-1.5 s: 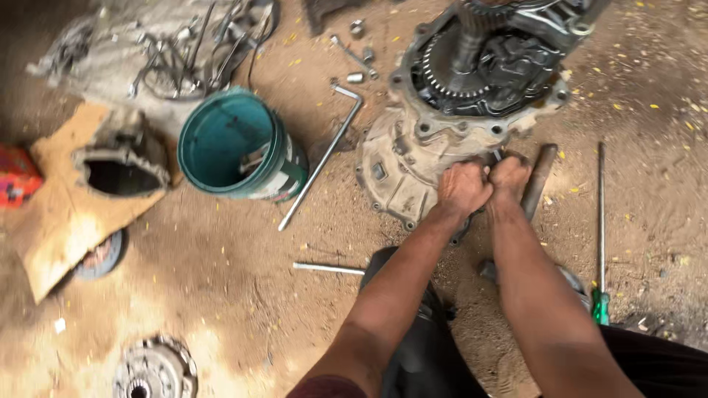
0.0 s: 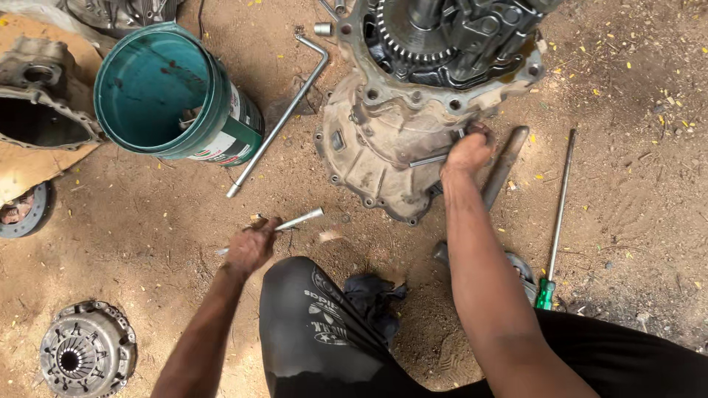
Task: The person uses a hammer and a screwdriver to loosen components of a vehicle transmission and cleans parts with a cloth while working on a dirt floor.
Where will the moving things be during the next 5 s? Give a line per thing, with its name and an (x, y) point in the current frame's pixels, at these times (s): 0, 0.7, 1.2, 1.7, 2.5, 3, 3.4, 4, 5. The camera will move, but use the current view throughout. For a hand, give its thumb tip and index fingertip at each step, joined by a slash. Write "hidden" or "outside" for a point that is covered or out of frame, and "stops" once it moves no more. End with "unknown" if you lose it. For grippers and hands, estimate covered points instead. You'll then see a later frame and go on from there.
L-shaped steel hex key: (438, 158) (430, 164) (431, 162) (432, 160) (426, 161) (425, 172) (429, 164) (440, 154) (497, 208)
straight steel socket wrench: (274, 230) (373, 182) (386, 178) (386, 172) (382, 172) (380, 182) (377, 178) (395, 156) (303, 271)
left hand: (255, 220)/(267, 210) (352, 190)/(354, 189) (363, 183)/(370, 174) (366, 181)/(375, 164) (379, 178)/(362, 190) (380, 187)/(368, 191) (381, 183)/(357, 191) (400, 164)/(358, 166) (309, 262)/(298, 260)
right hand: (475, 132)/(475, 120) (473, 136)/(471, 130) (470, 130)/(464, 127) (462, 134)/(456, 134) (465, 134)/(455, 135) (470, 145)/(470, 139) (466, 142)/(464, 145) (458, 140)/(451, 143) (525, 198)/(522, 195)

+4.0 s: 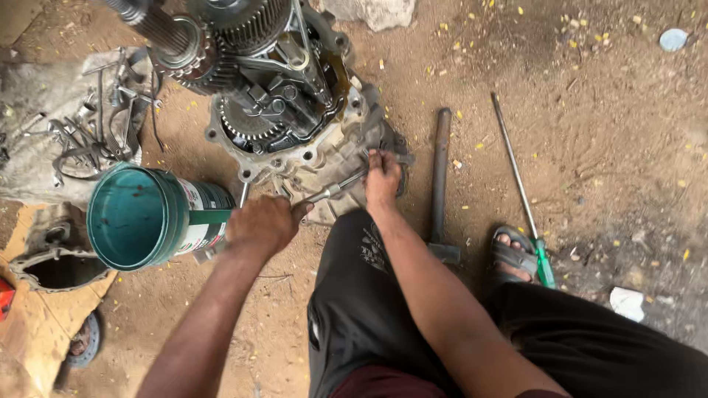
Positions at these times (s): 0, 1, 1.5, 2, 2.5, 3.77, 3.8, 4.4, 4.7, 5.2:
L-shaped steel hex key: (357, 176) (431, 203) (467, 217) stops
straight steel socket wrench: (299, 206) (296, 318) (301, 303) (299, 315) stops
dark blue cloth: (379, 322) (379, 322) (379, 322) (379, 322) (383, 330) (278, 255) (294, 258) (386, 169) (365, 186) (395, 167)
left hand: (309, 208)/(281, 221) (301, 307)/(293, 309) (290, 315)/(291, 316) (221, 244)/(220, 239) (384, 326)/(387, 312) (253, 230)/(274, 220) (266, 235)/(284, 222) (305, 238)/(295, 223) (303, 234)/(293, 220) (291, 237)/(281, 222)
right hand: (373, 154)/(370, 159) (464, 177)/(460, 175) (374, 148)/(376, 153) (377, 149)/(381, 148) (379, 142)/(378, 145) (300, 245)/(298, 227) (323, 231)/(322, 218) (399, 144)/(403, 134) (374, 156)/(396, 149) (411, 135)/(410, 120)

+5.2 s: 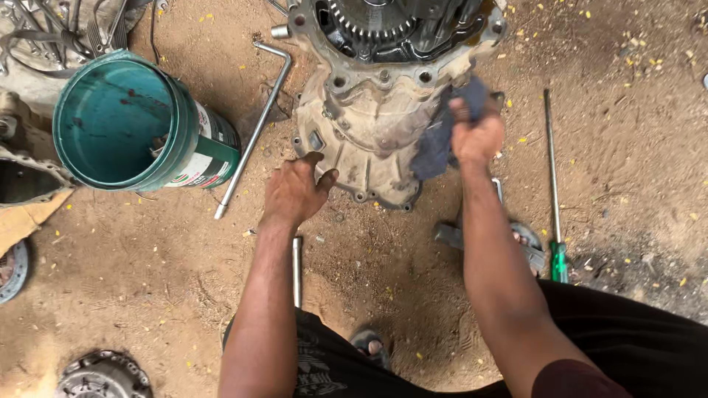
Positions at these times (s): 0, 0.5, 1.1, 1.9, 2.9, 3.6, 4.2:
dark blue cloth: (448, 130) (478, 140) (321, 157) (428, 162) (465, 139) (406, 200) (246, 203)
left hand: (331, 178)/(319, 162) (312, 171)/(301, 155) (299, 165)/(291, 152) (370, 161)/(381, 162) (356, 150)/(350, 142) (398, 192)/(395, 156) (330, 200)/(326, 133)
right hand: (472, 100)/(468, 89) (487, 122)/(484, 124) (295, 177)/(295, 162) (412, 168)/(434, 141) (449, 149)/(470, 126) (407, 178)/(405, 174) (328, 209)/(313, 162)

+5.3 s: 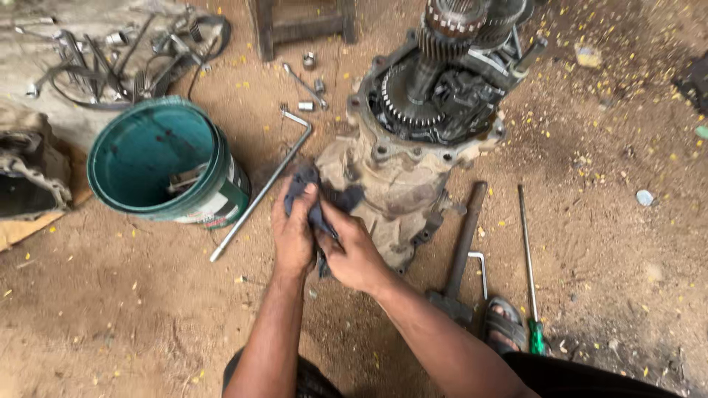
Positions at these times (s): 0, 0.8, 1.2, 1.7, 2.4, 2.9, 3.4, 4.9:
dark blue cloth: (315, 210) (304, 205) (321, 194) (335, 197) (350, 202) (374, 199) (379, 196) (382, 198)
sledge hammer: (461, 256) (461, 256) (461, 256) (468, 237) (504, 269) (599, 263) (570, 278) (570, 278)
long green-handled screwdriver: (529, 272) (529, 272) (529, 272) (529, 272) (529, 272) (529, 272) (529, 272) (610, 276)
left hand: (311, 187)/(308, 163) (307, 176)/(303, 161) (310, 166)/(310, 166) (333, 184)/(322, 172) (349, 192)/(339, 179) (377, 186)/(368, 175) (385, 189)/(377, 174) (390, 195)/(379, 179)
right hand: (324, 230)/(315, 190) (341, 262)/(319, 251) (488, 292)/(486, 290) (476, 224)/(471, 215) (508, 284)/(501, 269) (580, 279)/(598, 279) (523, 285)/(533, 286) (595, 284)/(604, 283)

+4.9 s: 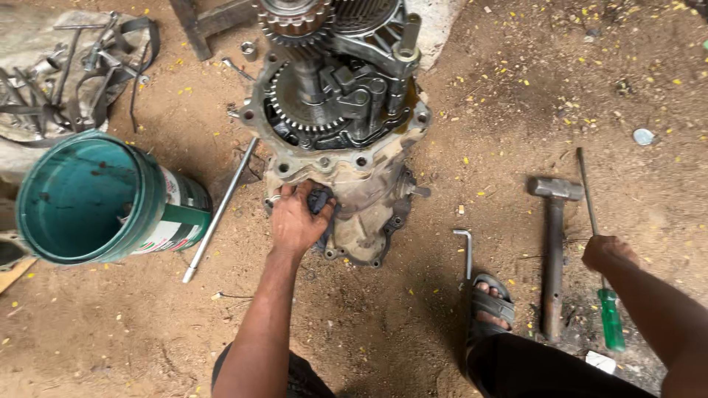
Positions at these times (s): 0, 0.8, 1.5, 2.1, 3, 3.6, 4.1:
dark blue cloth: (321, 210) (347, 287) (370, 276) (376, 291) (370, 290) (370, 285) (372, 283)
long green-handled screwdriver: (598, 249) (585, 275) stops
left hand: (329, 206)/(315, 190) (337, 240)/(339, 229) (372, 292)/(374, 296) (370, 313)/(368, 250) (354, 304)/(360, 260) (347, 298)/(359, 261) (349, 297)/(360, 257)
right hand: (590, 253)/(601, 249) (338, 307)/(337, 303) (382, 315)/(362, 283) (358, 317)/(356, 297) (389, 84)/(415, 54) (401, 63)/(420, 58) (404, 72)/(413, 57)

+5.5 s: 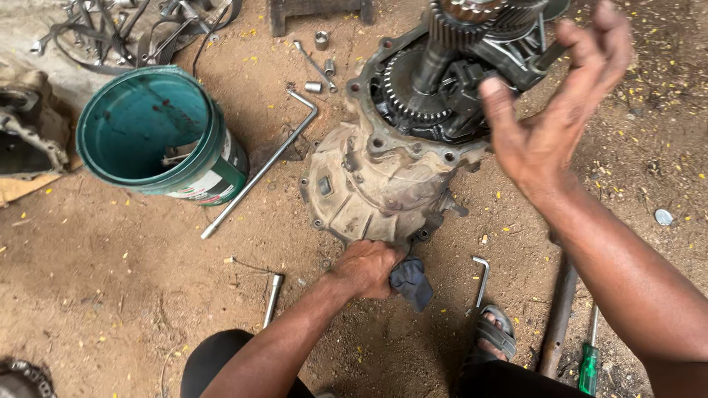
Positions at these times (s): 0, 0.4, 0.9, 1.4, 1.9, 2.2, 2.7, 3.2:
dark blue cloth: (410, 283) (409, 280) (402, 278) (400, 278) (400, 277) (403, 274) (426, 285) (426, 260)
left hand: (385, 278)/(395, 258) (380, 278)/(387, 261) (376, 282)/(390, 251) (374, 284)/(384, 258) (374, 280)/(384, 261) (378, 284)/(388, 258) (449, 325)/(440, 245) (446, 280)/(453, 236)
right hand: (478, 95)/(565, 29) (459, 83)/(560, 4) (485, 110)/(583, 11) (494, 111)/(596, 3) (489, 108)/(576, 5) (523, 94)/(600, 16) (426, 291)/(405, 265) (439, 258)/(431, 251)

